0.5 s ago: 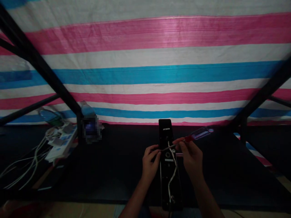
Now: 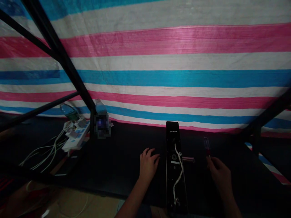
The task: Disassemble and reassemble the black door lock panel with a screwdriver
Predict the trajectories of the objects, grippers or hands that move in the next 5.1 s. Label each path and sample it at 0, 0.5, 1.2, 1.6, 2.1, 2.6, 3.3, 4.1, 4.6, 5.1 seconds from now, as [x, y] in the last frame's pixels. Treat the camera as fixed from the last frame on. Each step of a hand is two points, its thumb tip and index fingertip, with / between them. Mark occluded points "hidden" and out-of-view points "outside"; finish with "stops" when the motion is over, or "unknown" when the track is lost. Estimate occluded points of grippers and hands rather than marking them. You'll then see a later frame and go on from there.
purple-handled screwdriver: [209, 154] [206, 157] [195, 113] [190, 113] [190, 112] [188, 110] [189, 108] [191, 109] [190, 109] [187, 110]
left hand: [158, 157]/[161, 155] [162, 148]/[163, 142] [183, 169]/[186, 158] [183, 170]/[186, 158] [182, 172]/[186, 161] [185, 176]/[187, 163] [186, 178]/[186, 166] stops
right hand: [206, 157]/[207, 160] [204, 160]/[205, 163] [188, 114]/[185, 117] [185, 114]/[182, 117] [185, 115]/[182, 117] [183, 112]/[181, 116] [182, 112]/[183, 112] [184, 112]/[185, 114] [183, 112]/[183, 113] [182, 113]/[182, 114]

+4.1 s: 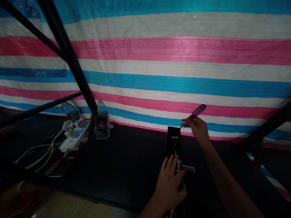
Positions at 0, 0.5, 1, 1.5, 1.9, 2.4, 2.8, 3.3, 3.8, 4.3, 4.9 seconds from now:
purple-handled screwdriver: [193, 116] [192, 115] [189, 116] [188, 115] [189, 115] [191, 115] [191, 114] [193, 115] [208, 125] [212, 158] [209, 175]
left hand: [186, 188]/[185, 176] [185, 187]/[185, 176] [185, 186]/[185, 175] [184, 186]/[186, 175] [184, 186]/[186, 175] [185, 186]/[186, 175] [184, 186]/[186, 175] [184, 186]/[185, 176] [172, 166]/[174, 162] [164, 166]/[164, 165] [159, 162]/[161, 161]
right hand: [186, 118]/[187, 120] [185, 118]/[185, 119] [184, 119]/[184, 120] [185, 118]/[183, 119] [185, 118]/[183, 119] [186, 118]/[183, 119] [186, 119]/[184, 119] [187, 119]/[185, 119] [199, 127]/[197, 130] [207, 159]/[204, 159] [205, 176]/[205, 180]

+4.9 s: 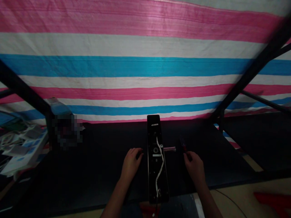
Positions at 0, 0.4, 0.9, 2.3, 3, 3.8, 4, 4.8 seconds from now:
purple-handled screwdriver: [186, 152] [184, 150] [176, 149] [176, 149] [176, 149] hidden hidden hidden
black lock cover plate: [156, 158] [156, 158] [156, 158] [208, 159] [189, 161] [186, 157] stops
small brass plate: hidden hidden hidden [156, 154] [156, 154] [155, 155] [154, 155] [173, 158]
left hand: [142, 153]/[144, 152] [135, 155]/[135, 152] [146, 162]/[148, 159] [150, 163]/[149, 154] stops
right hand: [183, 154]/[184, 156] [183, 149]/[184, 151] [178, 151]/[177, 151] [208, 134]/[200, 131] [180, 136]/[179, 134] [158, 154]/[156, 147] [159, 153]/[157, 149] [175, 155]/[171, 151]

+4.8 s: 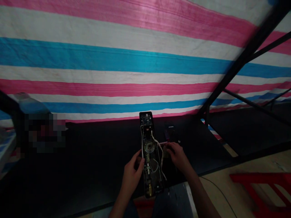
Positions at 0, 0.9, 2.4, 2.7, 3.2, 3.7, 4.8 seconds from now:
white connector cable: [162, 154] [162, 153] [163, 159] [169, 162] hidden hidden [119, 156]
left hand: [144, 158]/[143, 150] [144, 158]/[143, 150] [144, 158]/[144, 151] [145, 159]/[143, 151] [144, 158]/[143, 151] [144, 159]/[143, 151] [124, 156]/[125, 157]
right hand: [168, 149]/[164, 146] [164, 148]/[160, 144] [153, 136]/[153, 130] [154, 132]/[151, 126] [151, 125]/[149, 125] [155, 118]/[152, 119] [156, 137]/[155, 133]

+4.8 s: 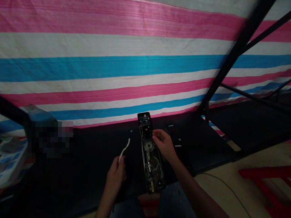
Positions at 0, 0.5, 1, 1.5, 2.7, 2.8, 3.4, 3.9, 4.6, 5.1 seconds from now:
white connector cable: [121, 157] [133, 157] [134, 156] [133, 156] [133, 163] stops
left hand: [125, 156]/[126, 158] [133, 162]/[132, 156] [135, 162]/[136, 157] [136, 160]/[135, 156] [155, 167]/[150, 153] [154, 166]/[148, 153] [152, 165]/[146, 153] [152, 167]/[146, 152] stops
right hand: [154, 137]/[153, 133] [160, 149]/[157, 145] [161, 151]/[158, 149] [162, 151]/[158, 149] [135, 129]/[132, 130] [135, 131]/[130, 130] [144, 136]/[143, 134] [144, 138]/[143, 139] [144, 135]/[143, 137] [138, 135]/[136, 137]

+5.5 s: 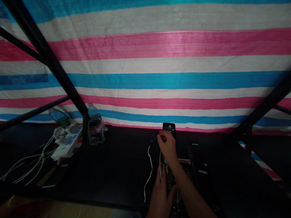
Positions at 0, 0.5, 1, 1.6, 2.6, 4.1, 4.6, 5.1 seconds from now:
left hand: [172, 186]/[164, 165] [172, 188]/[166, 166] [172, 189]/[170, 169] [172, 186]/[164, 166] [165, 179]/[160, 167] [164, 183]/[159, 167] [159, 178]/[160, 169] [156, 179]/[158, 169]
right hand: [159, 136]/[158, 138] [155, 145]/[152, 144] [157, 156]/[152, 156] [177, 158]/[178, 150] [177, 167]/[177, 159] [179, 170]/[178, 159] [179, 169]/[178, 159] [182, 170]/[178, 159]

